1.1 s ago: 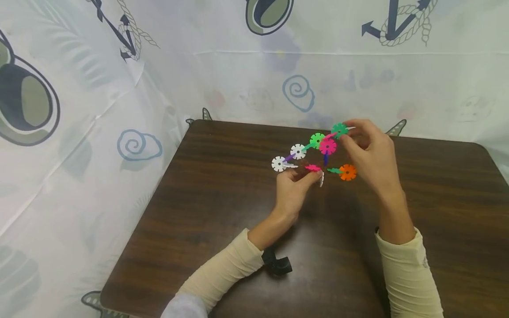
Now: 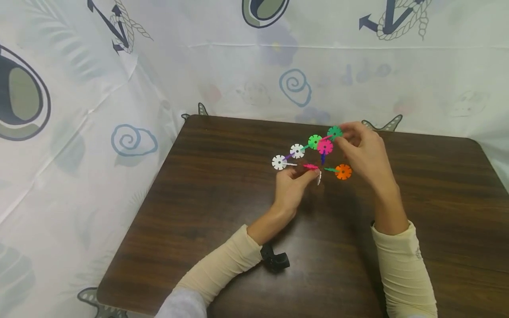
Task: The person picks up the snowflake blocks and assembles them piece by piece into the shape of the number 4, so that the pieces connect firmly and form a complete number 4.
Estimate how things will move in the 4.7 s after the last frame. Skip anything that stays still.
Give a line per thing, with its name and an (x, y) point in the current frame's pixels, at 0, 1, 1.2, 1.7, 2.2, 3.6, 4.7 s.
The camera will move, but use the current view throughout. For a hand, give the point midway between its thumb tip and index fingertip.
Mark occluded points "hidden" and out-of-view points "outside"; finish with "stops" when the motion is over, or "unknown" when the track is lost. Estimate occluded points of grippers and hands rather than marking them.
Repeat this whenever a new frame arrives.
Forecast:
colorful snowflake block assembly: (322, 157) (319, 163) (319, 164) (317, 165) (315, 168) (312, 171) hidden
left hand: (312, 170) (309, 175) (308, 176) (307, 178) (306, 180) (303, 184) unknown
right hand: (330, 133) (325, 142) (324, 143) (322, 147) (319, 150) (316, 155) unknown

